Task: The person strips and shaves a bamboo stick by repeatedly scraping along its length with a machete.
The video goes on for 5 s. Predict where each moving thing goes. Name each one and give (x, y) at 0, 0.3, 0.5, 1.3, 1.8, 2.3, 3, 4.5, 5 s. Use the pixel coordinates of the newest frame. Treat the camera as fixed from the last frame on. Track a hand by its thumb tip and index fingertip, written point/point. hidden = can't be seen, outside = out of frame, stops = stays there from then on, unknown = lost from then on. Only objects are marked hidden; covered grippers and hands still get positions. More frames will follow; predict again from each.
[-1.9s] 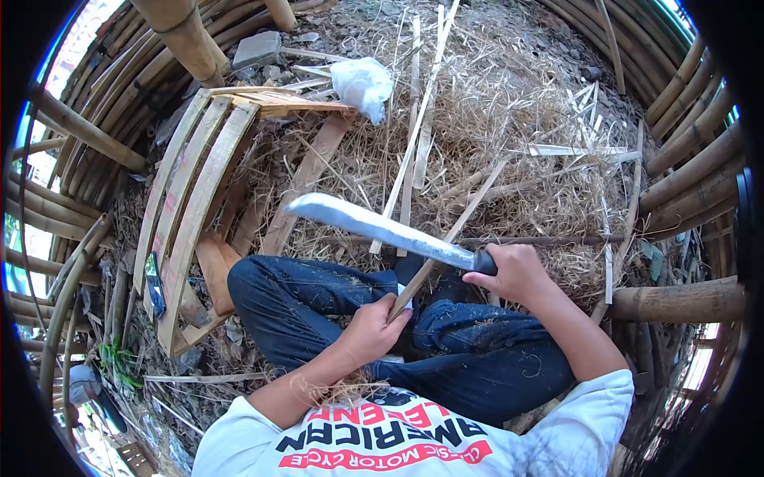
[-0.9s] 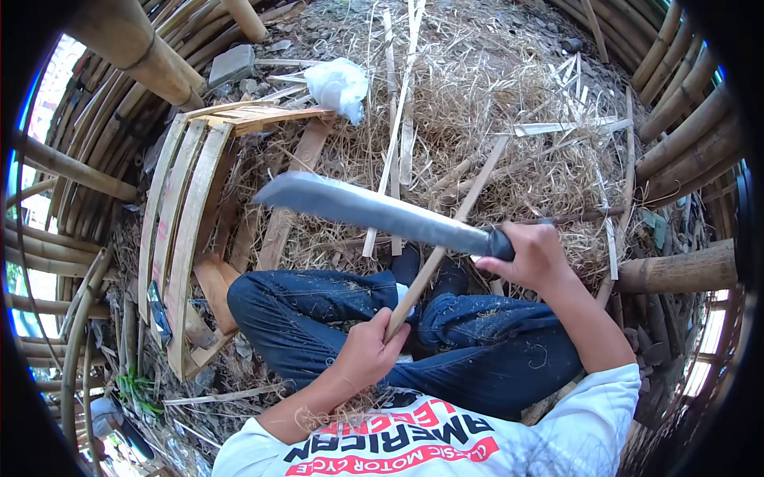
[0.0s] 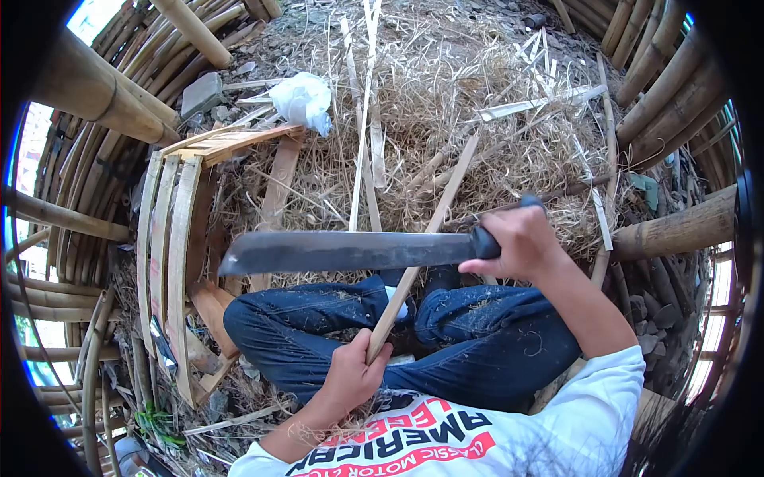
machete with black handle: (376, 249) (371, 242) (385, 204) (387, 203) (398, 179) (412, 143) (422, 134) (377, 250) (389, 189)
left hand: (389, 346)/(374, 352) (389, 348)/(373, 351) (387, 345)/(373, 349) (383, 335)/(371, 340) (387, 337)/(371, 343) (380, 340)/(367, 345) (385, 339)/(372, 343) (398, 349)/(379, 334) (392, 352)/(376, 337)
right hand: (460, 267)/(499, 235) (462, 263)/(500, 232) (467, 250)/(505, 228) (472, 233)/(509, 216) (481, 223)/(515, 214) (491, 214)/(522, 209) (498, 205)/(528, 204) (441, 265)/(476, 242) (460, 230)/(496, 222)

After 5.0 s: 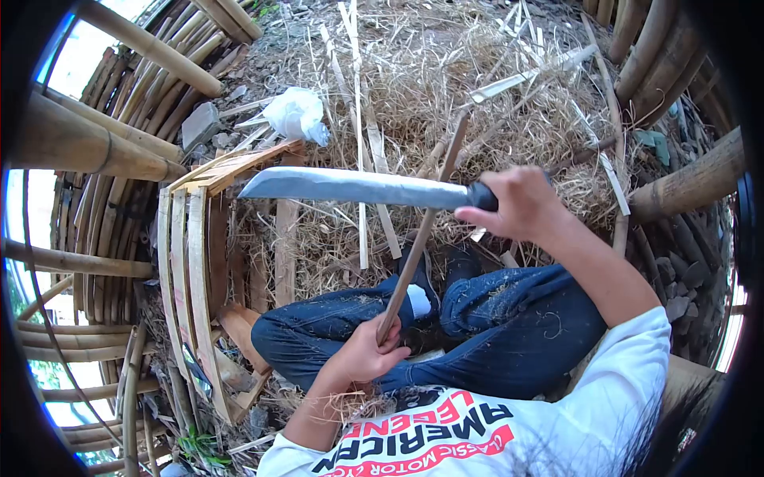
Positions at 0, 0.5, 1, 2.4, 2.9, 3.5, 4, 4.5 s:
machete with black handle: (382, 190) (376, 212) (372, 217) (387, 163) (396, 137) (439, 114) (360, 147) (362, 217)
flat bamboo stick: (426, 227) (422, 239) (424, 236) (419, 240) (415, 243) (419, 223) (423, 199) (423, 196)
left hand: (409, 350)/(392, 338) (401, 358)/(401, 307) (402, 356)/(398, 301) (395, 364)/(389, 312) (399, 365)/(390, 310) (411, 351)/(405, 312) (421, 327)/(405, 307) (416, 322)/(406, 292)
right hand: (458, 219)/(497, 205) (460, 233)/(500, 209) (461, 243)/(498, 215) (467, 207)/(501, 192) (467, 192)/(502, 183) (494, 157)/(526, 179) (455, 214)/(489, 211) (444, 241)/(476, 216)

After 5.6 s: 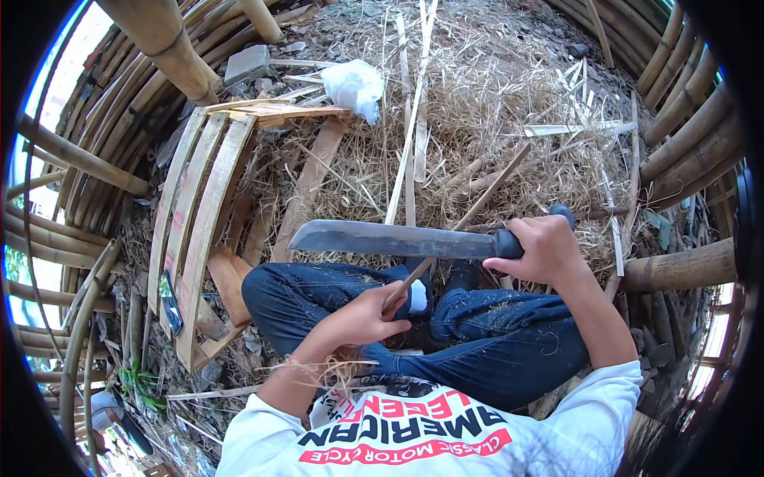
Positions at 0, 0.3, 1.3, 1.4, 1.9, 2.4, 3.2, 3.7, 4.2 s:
machete with black handle: (418, 242) (411, 227) (540, 148) (561, 158) (395, 213) (410, 234) (437, 170) (464, 157) (459, 202)
flat bamboo stick: (460, 227) (458, 216) (448, 212) (460, 226) (464, 199) (475, 207) (468, 216) (471, 191) (469, 182)
left hand: (411, 329)/(402, 306) (413, 331)/(408, 300) (410, 318)/(396, 299) (415, 321)/(402, 303) (428, 295)/(416, 277) (419, 304)/(419, 281) (419, 307)/(418, 284) (423, 301)/(422, 276) (428, 297)/(431, 271)
right hand: (486, 263)/(516, 237) (494, 253)/(524, 233) (558, 184)/(564, 212) (568, 184)/(572, 215) (480, 255)/(504, 235) (492, 257)/(516, 227) (509, 236)/(535, 220) (527, 216)/(553, 211) (508, 238)/(541, 226)

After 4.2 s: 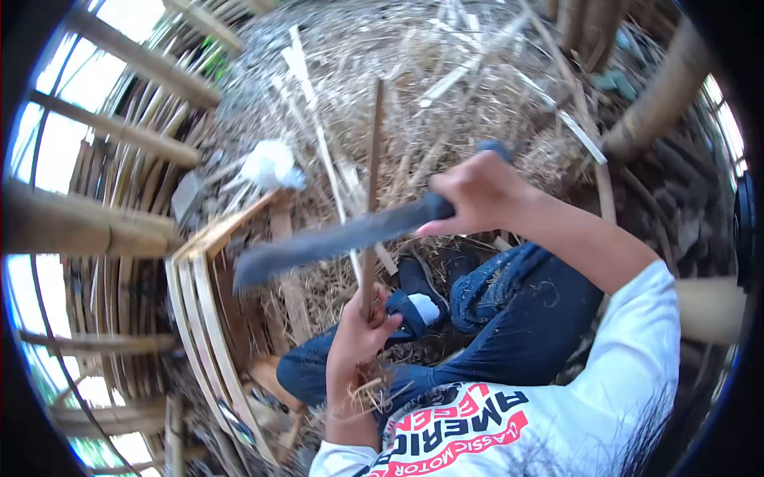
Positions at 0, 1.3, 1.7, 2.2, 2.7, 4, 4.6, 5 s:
machete with black handle: (358, 235) (348, 172) (353, 212) (359, 173) (372, 246) (371, 216) (361, 156) (374, 148)
flat bamboo stick: (372, 203) (371, 211) (386, 215) (371, 222) (394, 219) (398, 233) (389, 237) (384, 240)
left hand: (399, 320)/(386, 299) (397, 338)/(383, 316) (399, 338)/(387, 316) (392, 341)/(377, 321) (414, 344)/(399, 322) (414, 350)/(401, 330) unknown
right hand: (424, 234)/(456, 197) (424, 184)/(458, 162) (431, 218)/(463, 184) (433, 189)/(468, 162) (435, 224)/(461, 179) (439, 207)/(471, 173) (437, 179)/(474, 161) (443, 171)/(479, 158)

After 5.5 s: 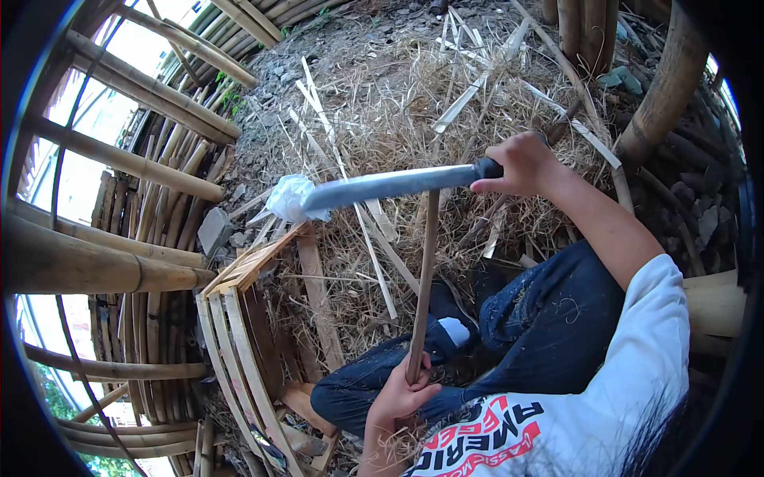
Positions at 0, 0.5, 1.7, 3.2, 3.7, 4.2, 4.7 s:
machete with black handle: (412, 181) (438, 218) (375, 208) (369, 193) (390, 144) (378, 166) (372, 202)
flat bamboo stick: (426, 277) (396, 252) (397, 239) (413, 240) (415, 233) (412, 232) (404, 231)
left hand: (443, 387)/(430, 366) (436, 368)/(414, 353) (440, 357)/(418, 345) (409, 362)/(396, 355) (406, 363)/(391, 357) (403, 363)/(388, 356) (400, 355)/(384, 348)
right hand: (476, 199)/(501, 170) (475, 221)/(504, 192) (434, 236)/(435, 215) (462, 232)/(462, 260) (477, 202)/(469, 239) (479, 220)/(475, 257) (464, 232)/(465, 267)

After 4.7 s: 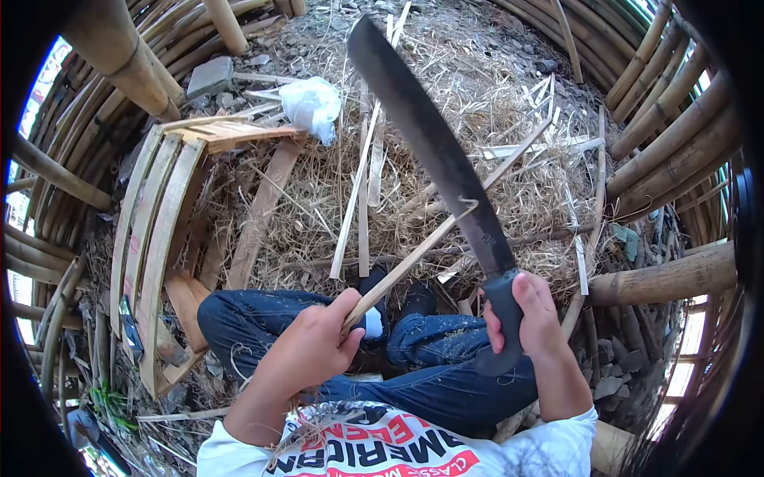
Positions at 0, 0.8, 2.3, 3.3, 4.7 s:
machete with black handle: (454, 179) (445, 195) (403, 208) (437, 189) (366, 245)
flat bamboo stick: (450, 223) (441, 220) (427, 227) (421, 241) (428, 245)
left hand: (362, 333)/(352, 317) (365, 324)/(356, 309) (384, 333)/(368, 318) (375, 344)/(366, 331) (387, 341)/(375, 327)
right hand: (519, 269)/(486, 294) (509, 269)/(479, 298) (492, 275)/(492, 251) (505, 266)/(509, 252) (467, 296)/(465, 276)

